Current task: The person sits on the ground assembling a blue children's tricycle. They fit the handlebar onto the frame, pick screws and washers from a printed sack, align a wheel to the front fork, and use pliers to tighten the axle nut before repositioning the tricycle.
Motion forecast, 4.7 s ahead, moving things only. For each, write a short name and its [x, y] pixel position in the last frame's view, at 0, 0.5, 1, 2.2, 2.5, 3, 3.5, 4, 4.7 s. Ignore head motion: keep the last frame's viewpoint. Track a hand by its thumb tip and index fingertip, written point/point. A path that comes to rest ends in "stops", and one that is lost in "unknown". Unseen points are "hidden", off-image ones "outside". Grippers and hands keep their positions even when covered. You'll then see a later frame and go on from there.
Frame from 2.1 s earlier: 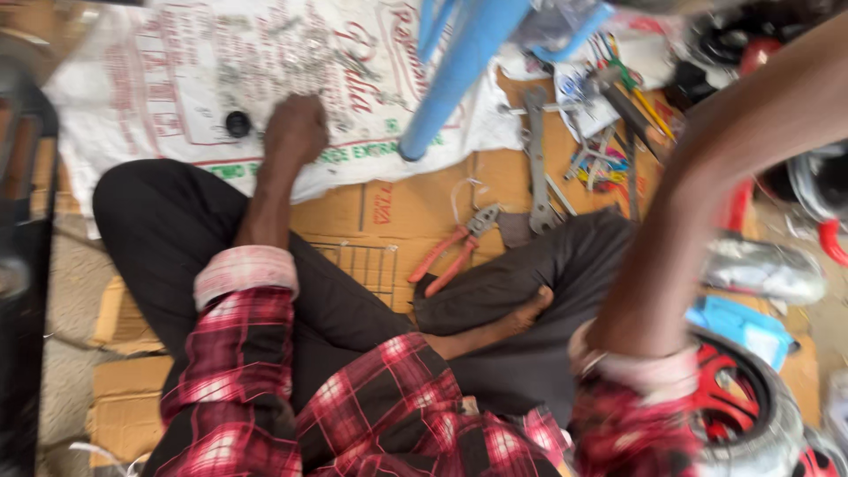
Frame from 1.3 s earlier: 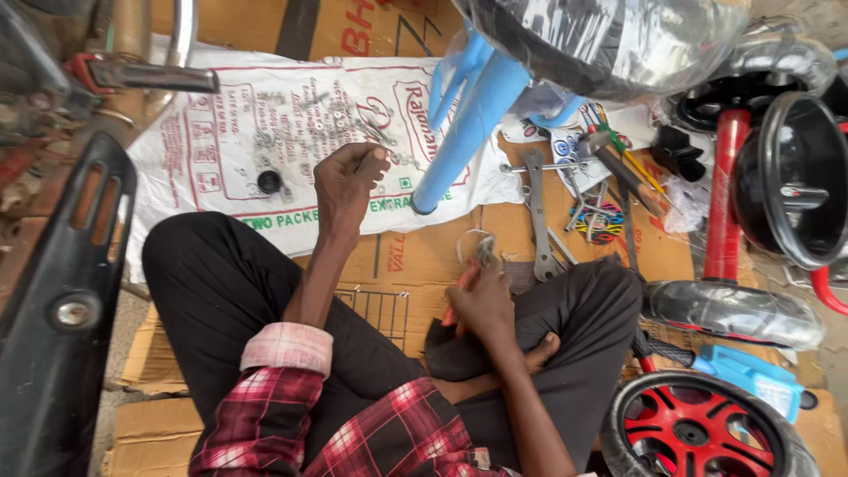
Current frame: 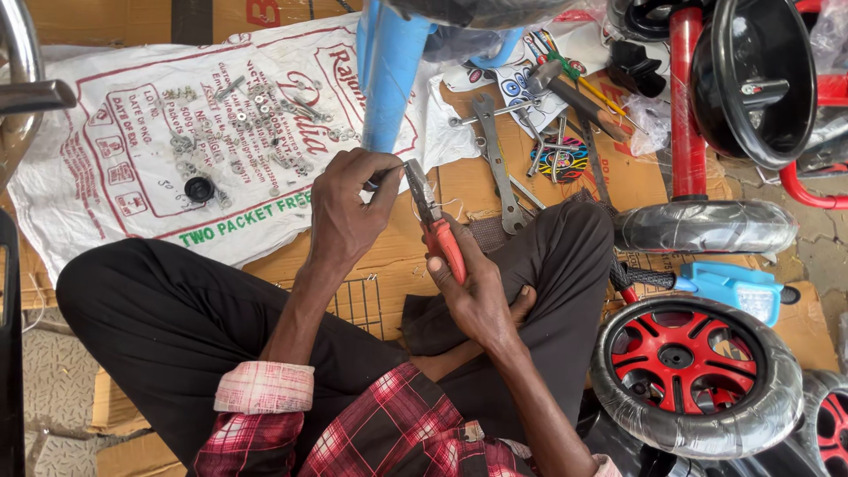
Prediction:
red-handled pliers: [435, 225] [444, 228] [442, 237] [452, 231] [449, 232] [439, 234] [444, 232] [445, 231] [421, 251]
left hand: [397, 172]/[395, 166] [422, 182]/[408, 171] [443, 203]/[394, 211] [415, 179]/[413, 190] [415, 182]/[418, 186] [406, 175]/[407, 187] [412, 178]/[414, 191] [394, 169]/[401, 174] [295, 173]/[294, 181]
right hand: [430, 261]/[444, 217] [431, 263]/[446, 221] [432, 263]/[446, 238] [444, 255]/[458, 230] [443, 253]/[459, 221] [427, 257]/[449, 216] [434, 256]/[458, 207] [436, 256]/[448, 244] [413, 276]/[431, 240]

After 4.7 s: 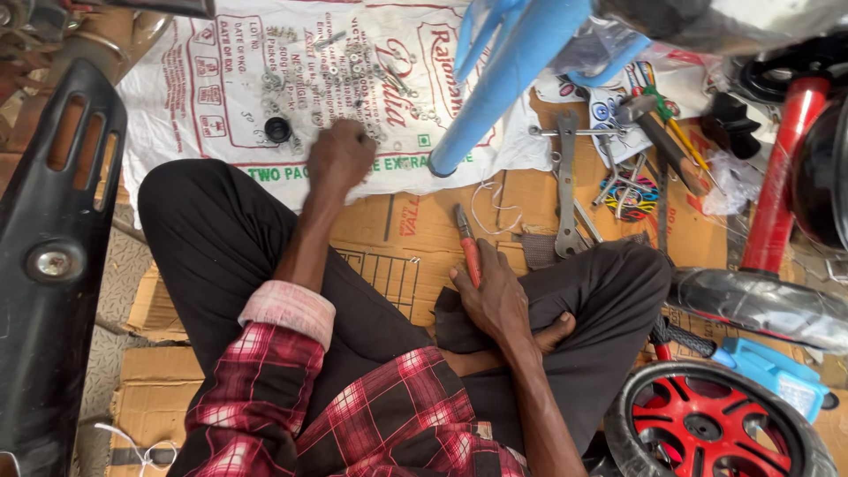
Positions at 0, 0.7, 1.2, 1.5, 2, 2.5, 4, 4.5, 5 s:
left hand: [368, 141]/[363, 148] [352, 73]/[351, 80] [342, 78]/[334, 85] [335, 86]/[338, 84] [345, 93]/[347, 84] [468, 217]/[471, 215] outside outside outside
right hand: [455, 271]/[480, 241] [449, 274]/[473, 242] [447, 278]/[468, 239] [448, 275]/[469, 235] [445, 268]/[468, 233] [493, 227]/[490, 213] outside outside outside

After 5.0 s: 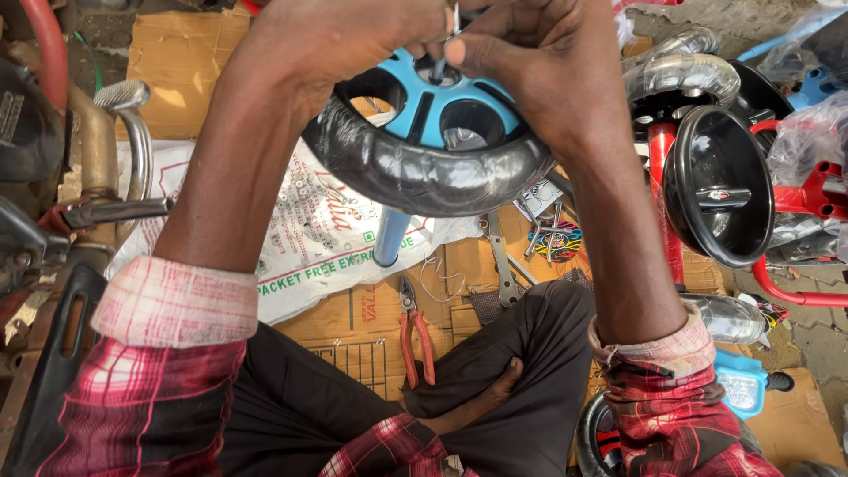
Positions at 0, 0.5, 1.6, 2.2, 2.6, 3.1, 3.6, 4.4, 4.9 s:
small metal pin: [456, 19] [456, 24] [456, 36] [458, 23] [450, 30] hidden hidden [441, 62] [448, 66]
left hand: [443, 27]/[437, 38] [450, 37]/[448, 47] [444, 43]/[448, 47] [449, 5]/[447, 26] [441, 14]/[429, 35] [452, 84]/[424, 58] [444, 78]/[438, 60] [428, 83]/[434, 51] [408, 55]/[426, 42]
right hand: [449, 50]/[454, 33] [448, 53]/[455, 9] [442, 65]/[462, 24] [450, 49]/outside [458, 45]/[455, 26] [476, 54]/[472, 38] [477, 66]/[473, 52] [456, 73]/[449, 50] [460, 72]/[457, 50]

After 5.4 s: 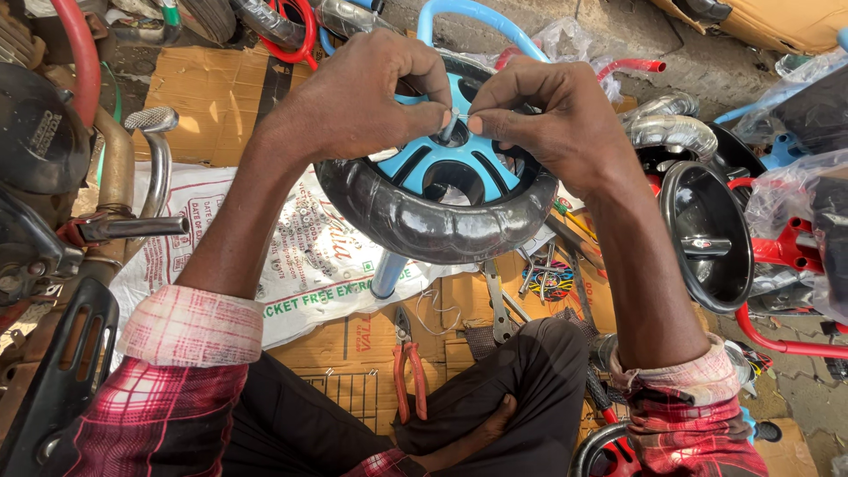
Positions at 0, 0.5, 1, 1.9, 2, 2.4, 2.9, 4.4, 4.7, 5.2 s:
left hand: [439, 120]/[433, 110] [430, 116]/[424, 115] [437, 128]/[433, 116] [445, 116]/[428, 114] [439, 116]/[432, 115] [432, 109]/[427, 112] [427, 107]/[411, 120] [437, 110]/[414, 122] [436, 82]/[418, 95] [451, 125]/[452, 99]

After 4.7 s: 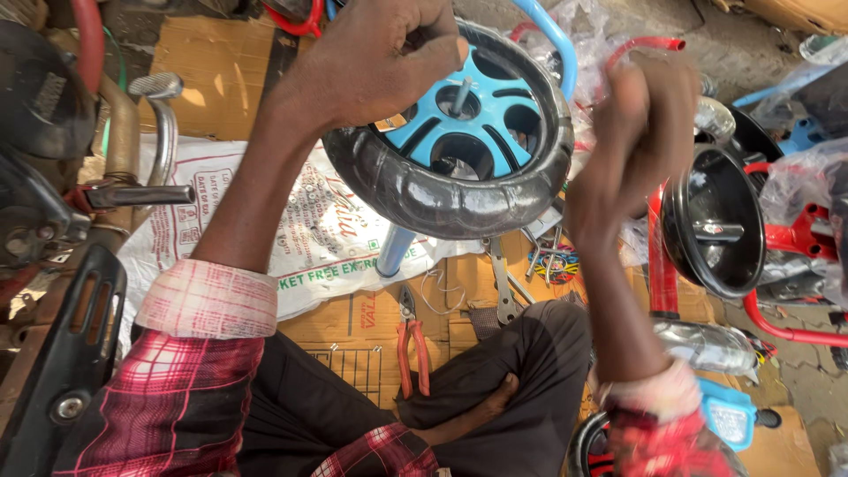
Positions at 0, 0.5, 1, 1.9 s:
red-handled pliers: [411, 337] [411, 337] [414, 339] [464, 335]
black wheel with blue hub: [453, 123] [455, 119] [440, 118] [435, 108]
left hand: [452, 46]/[432, 61] [466, 94]/[468, 65] [456, 86]/[453, 84] [466, 77]/[457, 72]
right hand: [602, 101]/[590, 92] [417, 381]/[393, 368] [410, 378]/[391, 366] [443, 321]/[437, 313]

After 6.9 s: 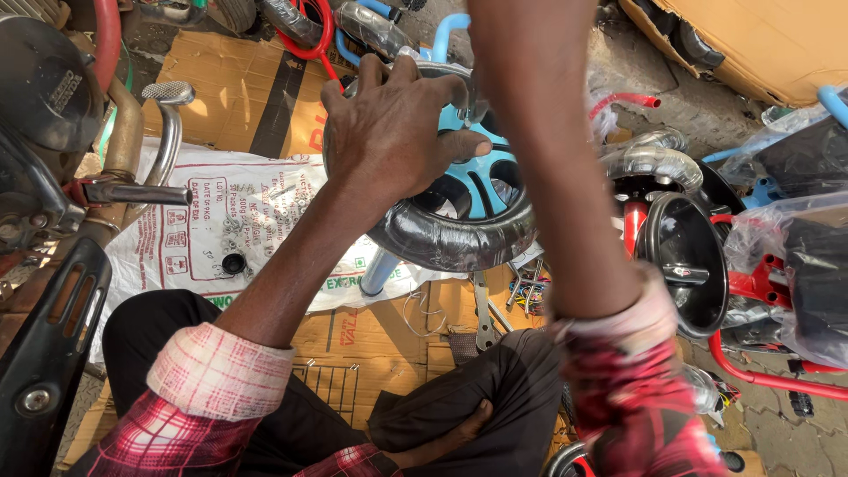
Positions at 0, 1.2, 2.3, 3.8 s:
left hand: [480, 150]/[462, 98] [461, 135]/[458, 116] [457, 107]/[441, 113] [464, 128]/[427, 98]

